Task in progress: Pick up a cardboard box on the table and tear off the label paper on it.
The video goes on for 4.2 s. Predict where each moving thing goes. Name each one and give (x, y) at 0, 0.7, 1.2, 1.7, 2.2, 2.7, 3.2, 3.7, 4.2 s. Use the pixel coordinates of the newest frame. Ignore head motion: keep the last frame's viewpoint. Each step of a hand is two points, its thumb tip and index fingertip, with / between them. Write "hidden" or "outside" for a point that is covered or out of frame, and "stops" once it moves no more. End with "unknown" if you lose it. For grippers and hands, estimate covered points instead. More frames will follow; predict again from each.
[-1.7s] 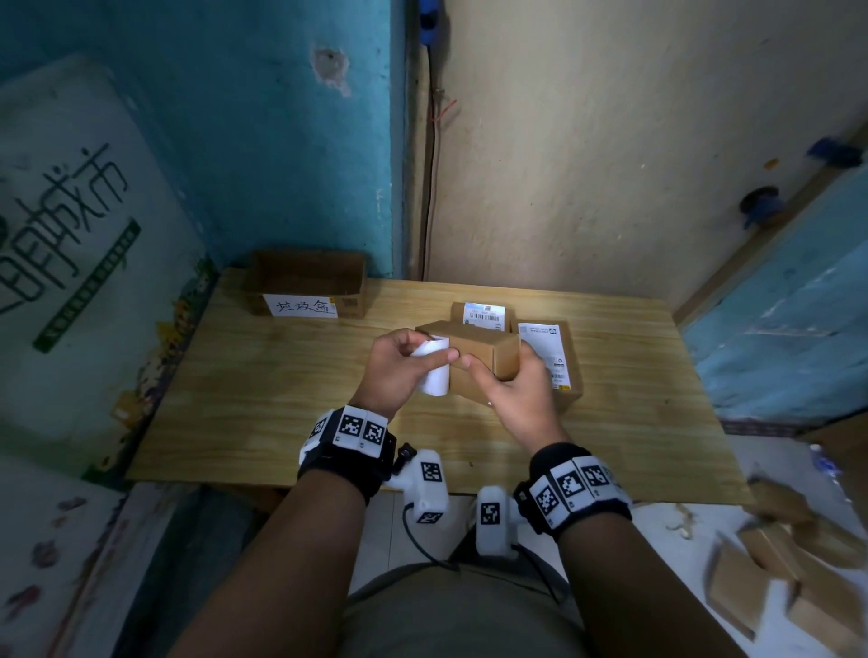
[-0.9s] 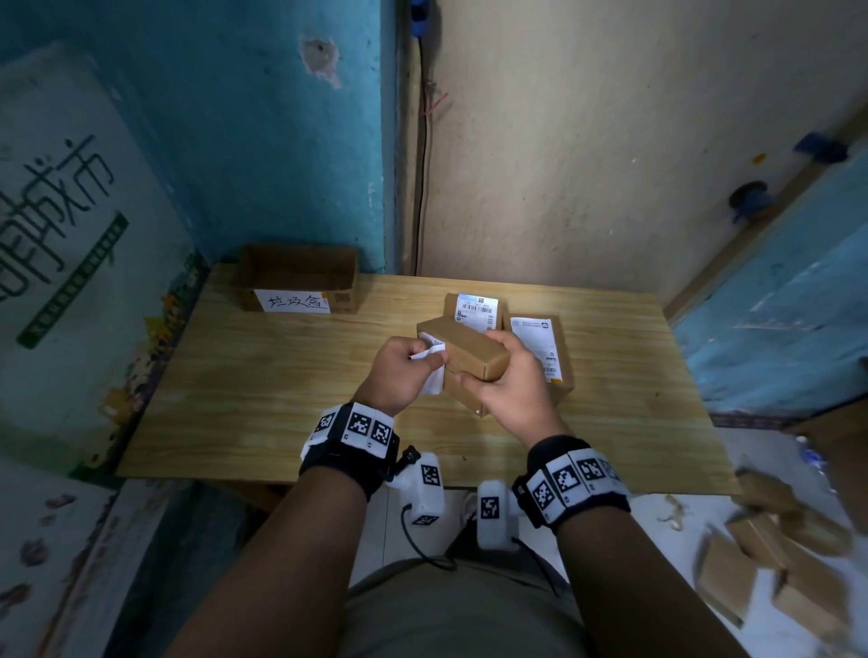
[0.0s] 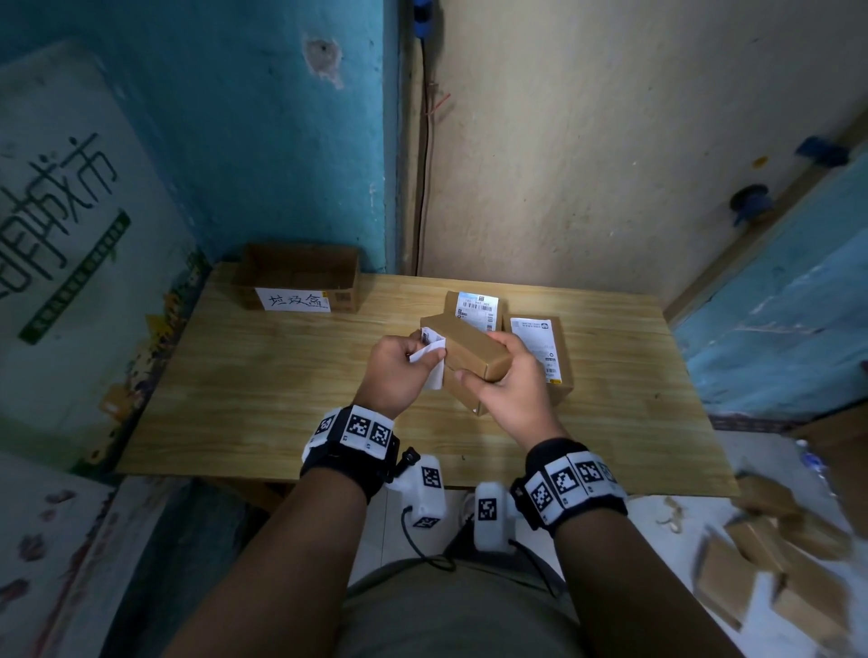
small brown cardboard box: (467, 355) (471, 359) (473, 358) (471, 362) (477, 364) (478, 369) (486, 365) stops
right hand: (461, 375)/(486, 335) (464, 374)/(492, 336) (469, 373)/(497, 339) (465, 374)/(496, 340) (473, 377)/(499, 346) (471, 384)/(498, 351) (482, 379)/(508, 347) (491, 375)/(514, 350) (487, 371)/(509, 349)

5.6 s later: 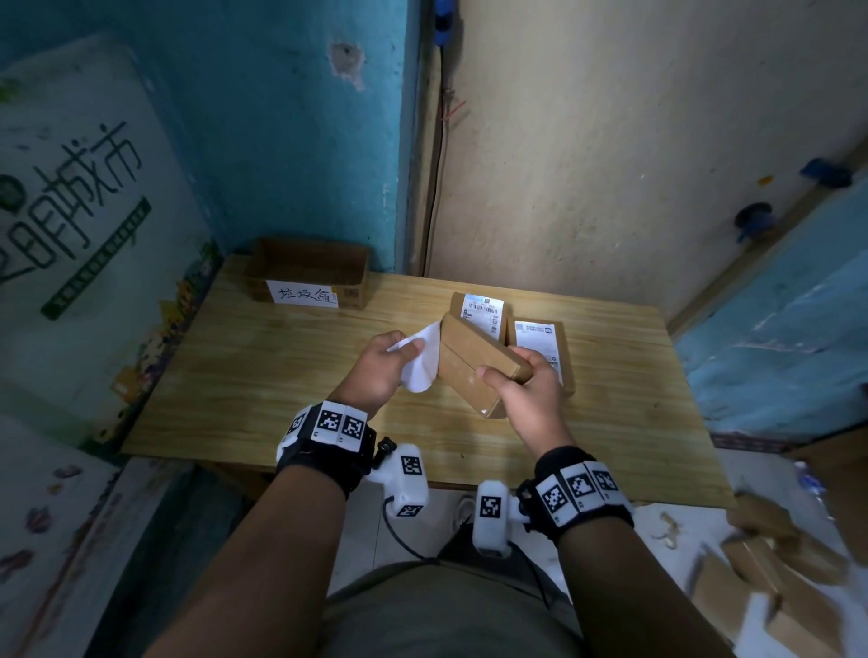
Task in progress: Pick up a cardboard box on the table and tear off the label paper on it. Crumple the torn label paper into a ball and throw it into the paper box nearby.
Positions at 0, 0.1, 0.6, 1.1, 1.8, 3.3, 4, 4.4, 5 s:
small brown cardboard box: (480, 364) (479, 363) (478, 361) (477, 360) (466, 359) (408, 384) (395, 383) stops
white shipping label: (420, 357) (419, 356) (416, 354) (410, 349) (384, 342) (338, 321) (358, 313) (410, 277) (415, 270)
left hand: (419, 341)/(415, 358) (416, 339)/(414, 353) (415, 336)/(417, 347) (406, 331)/(409, 337) (379, 327)/(399, 325) (324, 310)/(347, 303) (348, 299)/(352, 298) (421, 289)/(422, 284) (457, 299)/(400, 248)
right hand: (481, 368)/(505, 346) (481, 367)/(503, 347) (482, 365)/(504, 345) (487, 369)/(500, 357) (485, 366)/(477, 365) (424, 374)/(431, 385) (395, 314)/(392, 311) (404, 277)/(399, 294) (417, 295)/(406, 261)

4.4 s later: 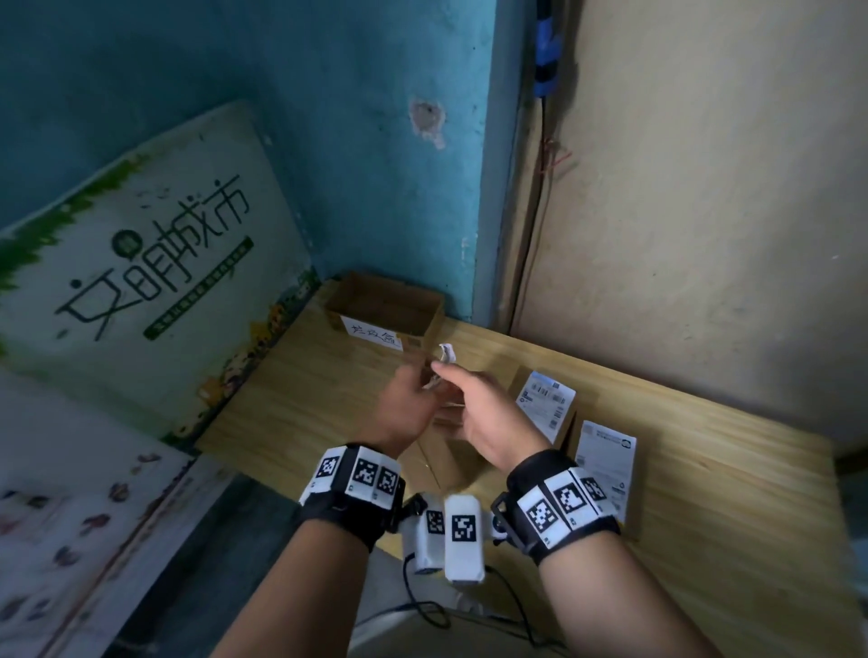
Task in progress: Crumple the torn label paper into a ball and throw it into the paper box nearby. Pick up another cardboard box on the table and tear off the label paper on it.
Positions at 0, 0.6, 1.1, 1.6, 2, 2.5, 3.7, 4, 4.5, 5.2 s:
white shipping label: (442, 361) (448, 355) (457, 353) (436, 332) (388, 313) (392, 317) (382, 312) stops
taped brown cardboard box: (541, 407) (541, 407) (541, 407) (541, 407) (541, 407) (541, 407) (541, 407) (541, 407) (529, 417) (501, 412)
white barcode label: (544, 404) (544, 404) (544, 404) (544, 404) (544, 404) (544, 404) (544, 404) (544, 404) (534, 411) (505, 407)
left hand: (451, 379)/(451, 373) (480, 405)/(440, 326) (418, 332)/(422, 336) (411, 324)/(412, 326) (365, 305)/(372, 308) (374, 298)/(376, 299) (340, 278)/(341, 284) (360, 291)/(353, 299) (499, 359)/(506, 354) (494, 399)/(476, 372)
right hand: (429, 365)/(421, 382) (447, 382)/(440, 345) (454, 371)/(444, 342) (431, 346)/(448, 312) (437, 346)/(447, 325) (460, 356)/(470, 341) (462, 372)/(465, 354) (495, 369)/(492, 362) (549, 394)/(551, 383) (537, 408)/(527, 404)

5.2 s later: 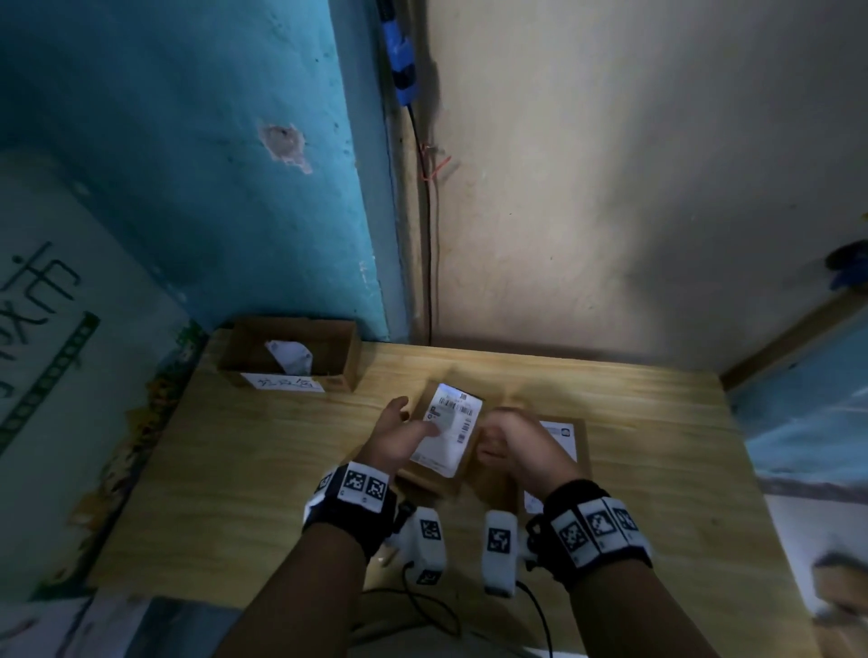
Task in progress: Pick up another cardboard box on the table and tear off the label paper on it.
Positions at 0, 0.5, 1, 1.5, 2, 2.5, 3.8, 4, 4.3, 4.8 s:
taped brown cardboard box: (443, 436) (471, 394) (486, 399) (503, 428) (507, 452) (521, 460) (477, 482) (466, 477) (481, 508) (505, 494)
white barcode label: (446, 429) (475, 387) (496, 387) (517, 424) (524, 452) (541, 472) (510, 537) (507, 555) (519, 570) (554, 560)
left hand: (433, 428)/(408, 401) (444, 392)/(422, 378) (469, 408)/(451, 376) (484, 437)/(458, 382) (486, 472)/(453, 397) (479, 493)/(446, 384) (464, 487)/(403, 376) (456, 491)/(392, 378) (467, 508)/(411, 391) (459, 448)/(404, 384)
right hand: (478, 428)/(468, 428) (469, 384)/(484, 355) (483, 379)/(489, 364) (483, 442)/(489, 384) (480, 462)/(489, 387) (512, 372)/(510, 376) (471, 385)/(455, 431) (463, 396)/(448, 430) (471, 412)/(454, 434) (462, 425)/(450, 451)

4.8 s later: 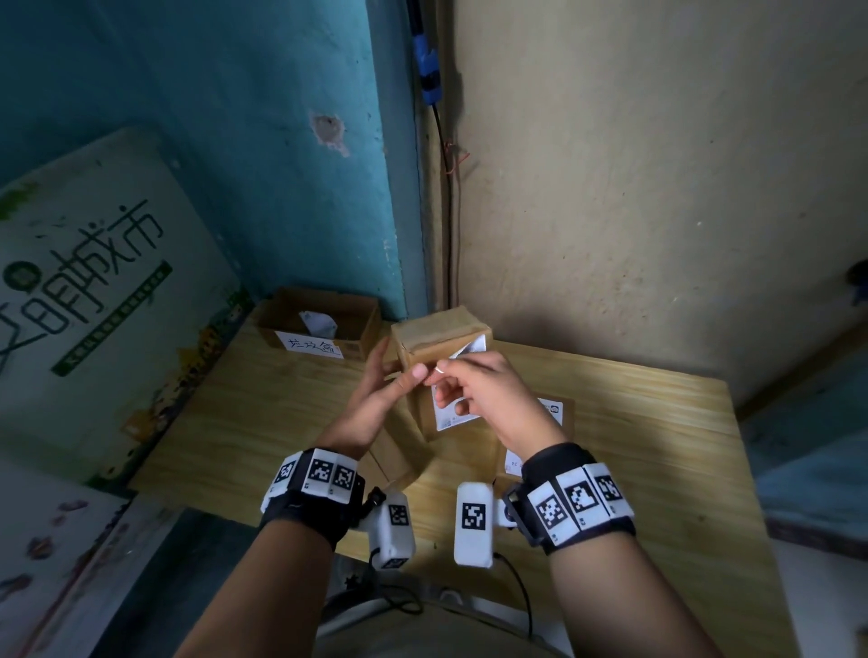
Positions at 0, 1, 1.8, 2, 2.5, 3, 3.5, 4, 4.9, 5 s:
taped brown cardboard box: (442, 366) (431, 390) (448, 389) (452, 392) (472, 393) (476, 388) (466, 377) (449, 394) (376, 395) (379, 402)
white barcode label: (457, 387) (452, 401) (471, 401) (473, 404) (495, 404) (498, 400) (488, 393) (459, 415) (387, 411) (388, 419)
left hand: (431, 367)/(401, 331) (418, 361)/(397, 346) (437, 358)/(414, 347) (443, 361)/(421, 347) (472, 357)/(444, 347) (483, 357)/(446, 340) (470, 386)/(433, 334) (452, 415)/(421, 345) (373, 415)/(363, 344) (373, 421)/(365, 350)
right hand: (442, 362)/(428, 380) (452, 382)/(450, 398) (469, 379)/(464, 392) (478, 381)/(473, 394) (504, 378)/(492, 391) (500, 382)/(492, 390) (485, 365)/(478, 368) (462, 393)/(457, 406) (390, 409)/(377, 406) (388, 417)/(378, 414)

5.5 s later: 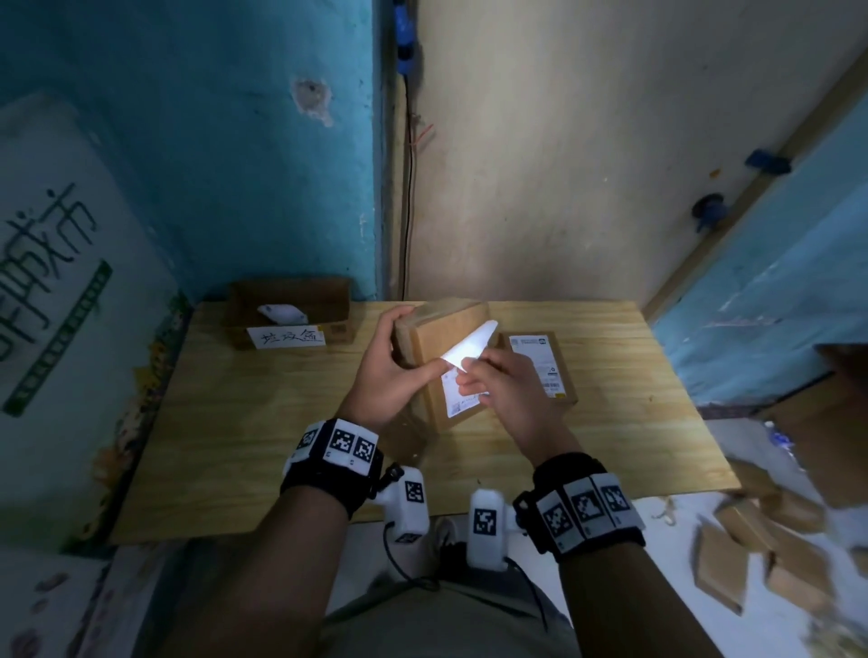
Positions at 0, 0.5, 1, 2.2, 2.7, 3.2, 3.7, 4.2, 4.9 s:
taped brown cardboard box: (445, 358) (448, 373) (440, 373) (427, 371) (431, 376) (429, 378) (408, 382) (389, 389) (395, 386)
white barcode label: (465, 368) (461, 396) (450, 387) (440, 391) (444, 399) (442, 397) (421, 398) (401, 402) (407, 398)
left hand: (446, 367)/(418, 314) (460, 386)/(418, 321) (442, 378)/(409, 324) (448, 376)/(406, 318) (448, 384)/(425, 336) (442, 384)/(417, 332) (420, 385)/(396, 340) (399, 388)/(376, 337) (408, 382)/(379, 329)
right hand: (467, 359)/(460, 372) (475, 366)/(472, 365) (461, 357)/(466, 381) (459, 357)/(471, 351) (463, 359)/(467, 361) (456, 365)/(461, 372) (436, 366)/(438, 373) (412, 367)/(417, 398) (418, 364)/(419, 392)

